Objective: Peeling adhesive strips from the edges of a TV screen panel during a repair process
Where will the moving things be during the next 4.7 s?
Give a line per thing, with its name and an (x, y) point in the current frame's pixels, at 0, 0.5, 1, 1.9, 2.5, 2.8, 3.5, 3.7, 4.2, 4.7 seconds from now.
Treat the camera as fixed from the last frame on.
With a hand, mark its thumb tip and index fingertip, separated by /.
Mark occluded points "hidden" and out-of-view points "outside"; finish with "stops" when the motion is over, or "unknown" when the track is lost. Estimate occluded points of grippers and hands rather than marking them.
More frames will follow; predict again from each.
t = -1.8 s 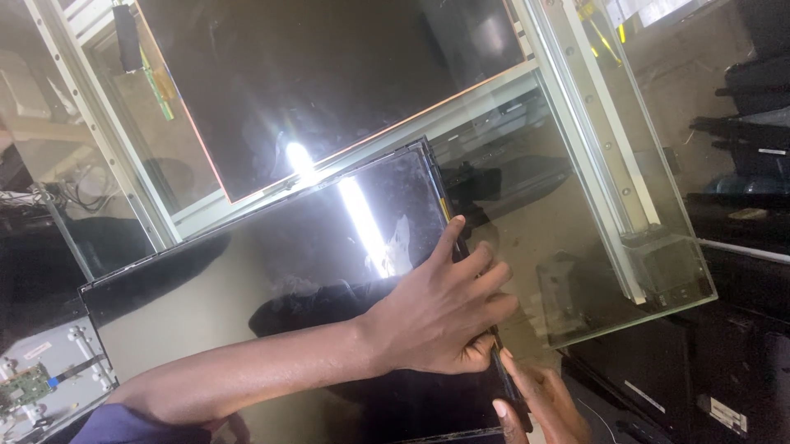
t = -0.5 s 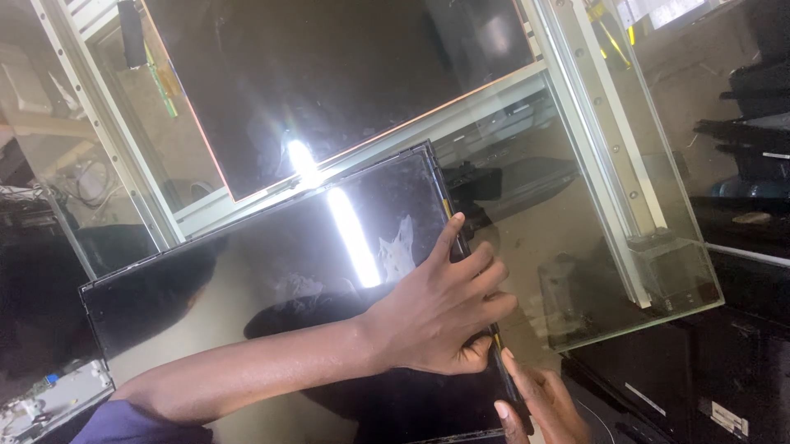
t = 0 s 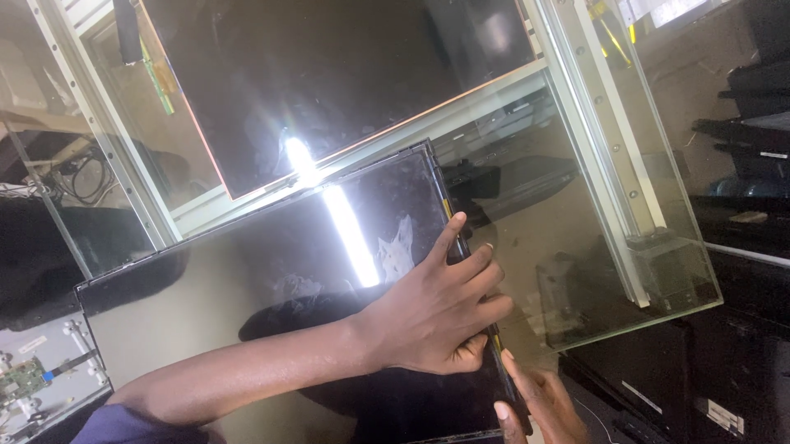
black-framed TV screen panel with yellow tabs: (301, 328) (299, 326) (299, 322) (307, 316) (313, 309) stops
left hand: (483, 336)/(476, 310) (476, 330)/(480, 305) (401, 345)/(409, 330) (456, 341)/(482, 316) (474, 325)/(485, 314) (482, 318)/(492, 309) (493, 326)/(485, 314) (492, 327)/(484, 313) (491, 329)/(485, 311) (488, 323)/(481, 312)
right hand: (503, 400)/(507, 354) (510, 394)/(505, 356) (511, 394)/(506, 355) (513, 393)/(504, 358) (515, 393)/(503, 357) (518, 395)/(497, 352) (519, 400)/(495, 358) (519, 402)/(494, 359) (517, 401)/(492, 360) (518, 402)/(497, 356)

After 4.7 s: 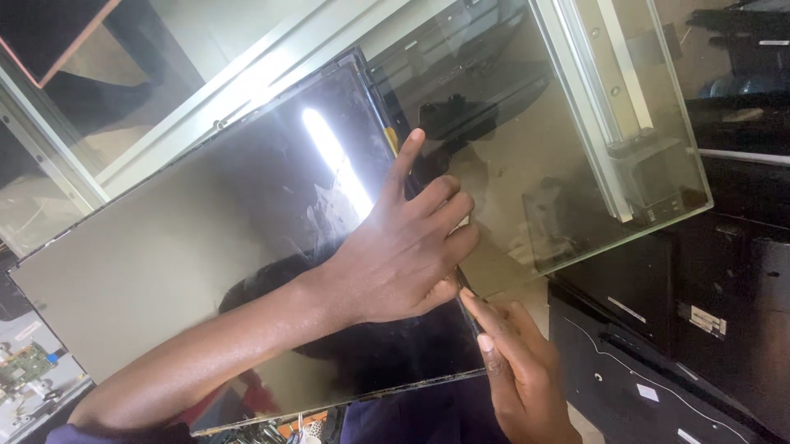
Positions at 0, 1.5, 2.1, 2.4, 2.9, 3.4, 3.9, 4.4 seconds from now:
black-framed TV screen panel with yellow tabs: (248, 264) (234, 280) (271, 272) (274, 285) (279, 280) stops
left hand: (449, 258)/(442, 246) (468, 268)/(451, 243) (462, 271)/(460, 243) (463, 273)/(459, 250) (452, 244)/(446, 222) (399, 147)/(410, 138) (399, 149)/(410, 142) (397, 141)/(402, 134)
right hand: (489, 338)/(466, 292) (460, 328)/(473, 288) (464, 351)/(477, 329) (467, 343)/(478, 339) (469, 340)/(487, 315) (463, 345)/(479, 309) (461, 346)/(469, 310) (463, 341)/(471, 308)

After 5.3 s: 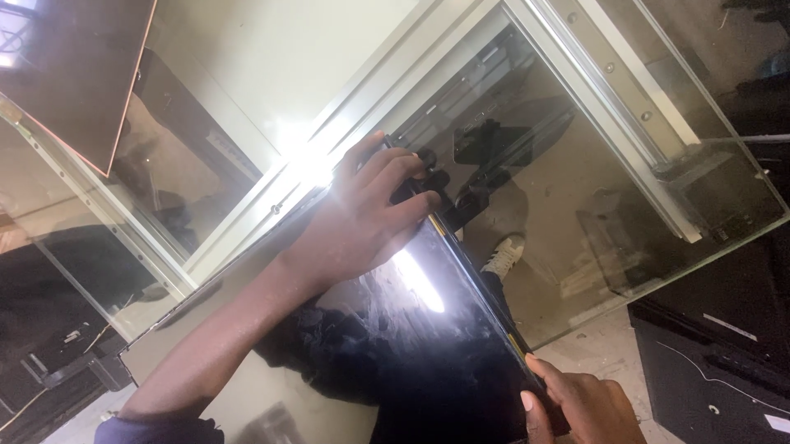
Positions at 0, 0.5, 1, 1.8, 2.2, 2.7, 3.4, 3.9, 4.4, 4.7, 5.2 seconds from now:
black-framed TV screen panel with yellow tabs: (333, 345) (333, 346) (332, 345) (338, 333) (344, 328) (339, 326) (335, 324) (332, 326) (328, 333) (322, 342) (313, 349)
left hand: (423, 208)/(429, 201) (417, 206)/(422, 197) (432, 215)/(441, 219) (438, 219)/(439, 210) (438, 215)/(440, 207) (437, 214)/(437, 208) (436, 213)/(435, 207) (432, 210)/(431, 207) (367, 162)/(375, 134) (343, 172)/(357, 150) (338, 166)/(340, 192)
right hand: (528, 400)/(530, 356) (528, 403)/(533, 360) (525, 402)/(533, 361) (518, 409)/(528, 361) (516, 404)/(529, 357) (504, 403)/(528, 359) (496, 406)/(533, 358) (503, 397)/(533, 361) (536, 397)/(551, 361) (549, 381)/(534, 373) (556, 381)/(547, 370)

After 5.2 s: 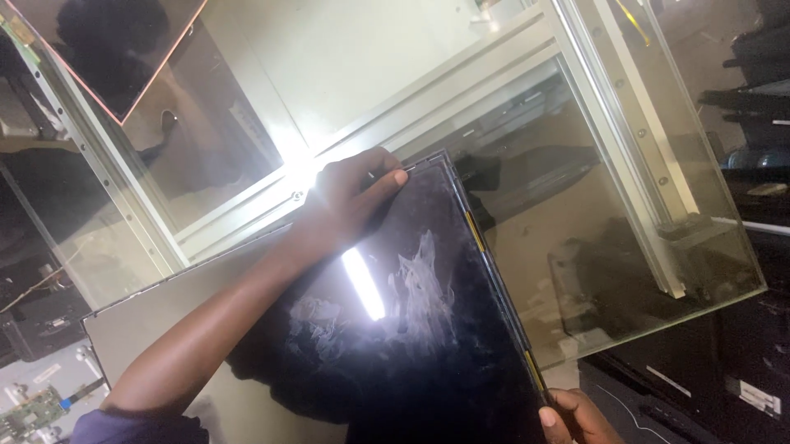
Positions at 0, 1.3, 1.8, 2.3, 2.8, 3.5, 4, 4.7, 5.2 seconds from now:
black-framed TV screen panel with yellow tabs: (323, 345) (408, 334) (422, 336) (428, 335) (439, 335) (442, 336) (437, 336) (446, 339) (440, 339)
left hand: (400, 170)/(393, 194) (553, 427)/(567, 427) (557, 419)/(565, 422) (552, 415)/(562, 418) (564, 418)/(562, 421) outside/(564, 424) outside/(565, 420) outside/(564, 418) outside/(560, 417)
right hand: (545, 410)/(535, 399) outside outside/(546, 443) outside outside outside stops

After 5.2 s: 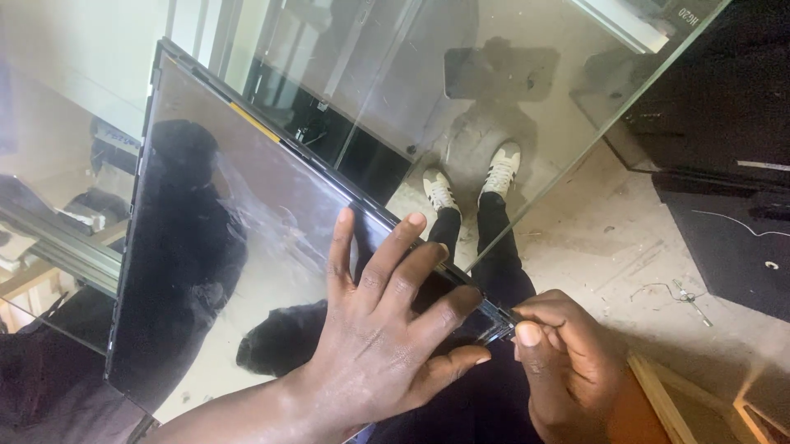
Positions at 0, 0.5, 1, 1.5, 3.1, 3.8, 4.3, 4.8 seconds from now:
black-framed TV screen panel with yellow tabs: (259, 271) (252, 271) (234, 274) (231, 281) (299, 295) (283, 327) (270, 347) (263, 365)
left hand: (494, 353)/(469, 295) (475, 354)/(473, 298) (406, 345)/(429, 318) (368, 320)/(380, 301) (147, 92)/(164, 82) (97, 372)/(87, 353) outside/(246, 432) outside
right hand: (525, 325)/(508, 327) (525, 316)/(507, 316) (486, 306)/(487, 305) (497, 304)/(490, 298) (683, 197)/(656, 201) (536, 292)/(512, 285) (500, 322)/(481, 322) (532, 276)/(506, 264)

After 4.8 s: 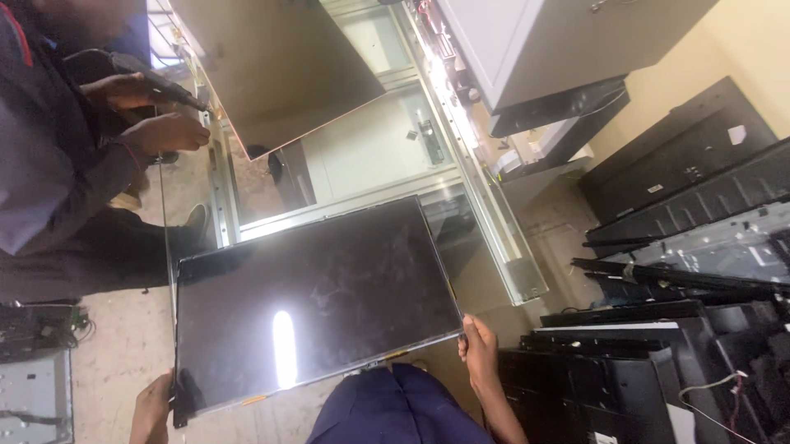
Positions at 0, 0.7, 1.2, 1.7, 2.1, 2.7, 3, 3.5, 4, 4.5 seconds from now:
black-framed TV screen panel with yellow tabs: (315, 302) (383, 289) (373, 281) (280, 335) (255, 381) (252, 387) (253, 389) (253, 388) (257, 382) (260, 373)
left hand: (169, 367)/(182, 380) (252, 388)/(262, 391) (265, 388)/(271, 370) (261, 418)/(272, 402) (271, 430)/(284, 426) (262, 438)/(281, 431) (265, 437)/(281, 433) (270, 434)/(283, 431) stops
right hand: (467, 319)/(457, 319) (539, 287)/(539, 284) (543, 284)/(555, 276) (246, 394)/(247, 393) (256, 409)/(256, 410) (280, 426)/(261, 403) (282, 424)/(261, 406) (276, 426)/(260, 408) (278, 424)/(259, 403) (263, 402)/(263, 388)

